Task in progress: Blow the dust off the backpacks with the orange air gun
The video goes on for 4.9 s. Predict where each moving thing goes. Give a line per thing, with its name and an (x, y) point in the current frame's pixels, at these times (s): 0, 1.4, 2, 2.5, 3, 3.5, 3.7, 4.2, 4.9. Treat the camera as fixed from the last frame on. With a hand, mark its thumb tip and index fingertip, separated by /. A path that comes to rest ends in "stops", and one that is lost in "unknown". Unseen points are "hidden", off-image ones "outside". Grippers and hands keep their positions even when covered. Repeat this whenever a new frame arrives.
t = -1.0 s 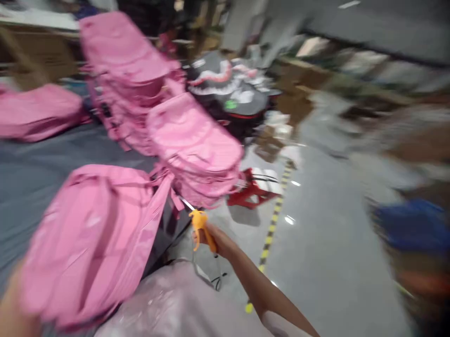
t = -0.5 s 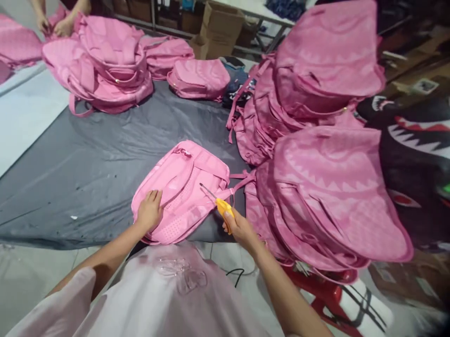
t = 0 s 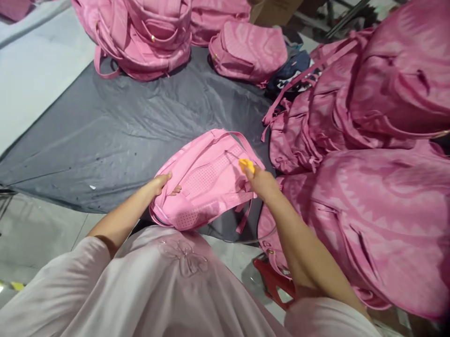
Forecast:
orange air gun: (246, 167) (281, 220) (268, 226) (219, 243) (219, 236) (219, 224) (221, 225) (200, 265) (199, 247)
small pink backpack: (202, 180) (207, 179) (212, 173) (211, 171) (214, 172) (218, 171) stops
left hand: (172, 174)/(180, 183) (201, 193)/(202, 200) (218, 204)/(215, 189) (176, 172)/(181, 177) (186, 169)/(195, 181) (181, 167)/(194, 178) (181, 165)/(197, 178) (182, 166)/(196, 179) (189, 189)/(190, 180)
right hand: (236, 177)/(238, 180) (283, 227)/(280, 226) (269, 231)/(274, 230) (216, 247)/(219, 253) (215, 239)/(219, 244) (215, 227)/(219, 233) (216, 227)/(219, 233) (196, 267)/(195, 270) (192, 251)/(194, 255)

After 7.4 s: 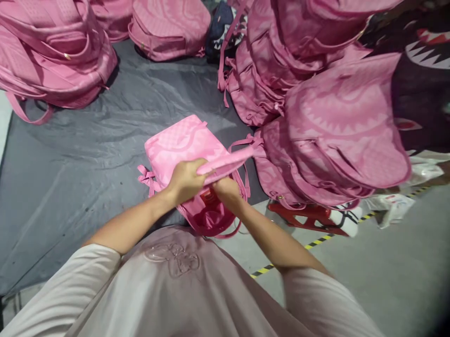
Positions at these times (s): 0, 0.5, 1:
orange air gun: hidden (235, 215) (205, 200)
small pink backpack: (193, 171) (184, 174) (200, 173)
left hand: (208, 170)/(206, 173) (182, 147)/(183, 155) (201, 153)/(198, 156)
right hand: (214, 182)/(216, 185) (234, 218)/(237, 221) (206, 186)/(206, 201)

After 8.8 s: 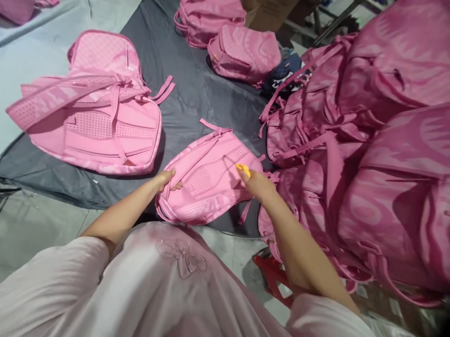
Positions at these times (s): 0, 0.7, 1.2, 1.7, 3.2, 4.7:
orange air gun: (243, 170) (252, 186) (279, 213) (273, 230) (196, 224) (210, 231)
small pink backpack: (207, 178) (208, 178) (209, 177) (216, 177) (219, 174) (223, 175)
left hand: (175, 170)/(182, 181) (193, 194)/(193, 178) (210, 201)/(212, 196) (218, 211)/(224, 198) (193, 173)/(196, 180) (189, 159)/(200, 174)
right hand: (225, 179)/(230, 185) (239, 189)/(242, 194) (272, 213)/(277, 221) (277, 226)/(281, 233) (193, 227)/(196, 230) (207, 233)/(208, 237)

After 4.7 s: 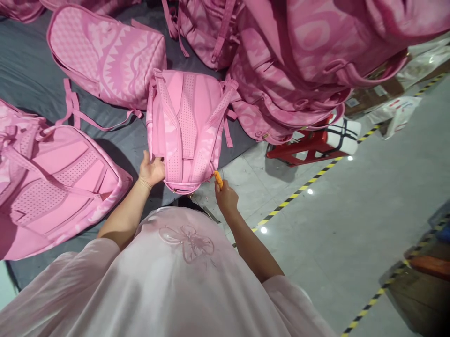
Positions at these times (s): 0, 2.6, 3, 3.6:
orange air gun: (218, 179) hidden (202, 192) (224, 182)
small pink backpack: (186, 129) (205, 141) (181, 139) (176, 139)
left hand: (145, 147)/(168, 149) (208, 161)/(214, 158) (180, 123)/(182, 123) (176, 112)/(175, 118)

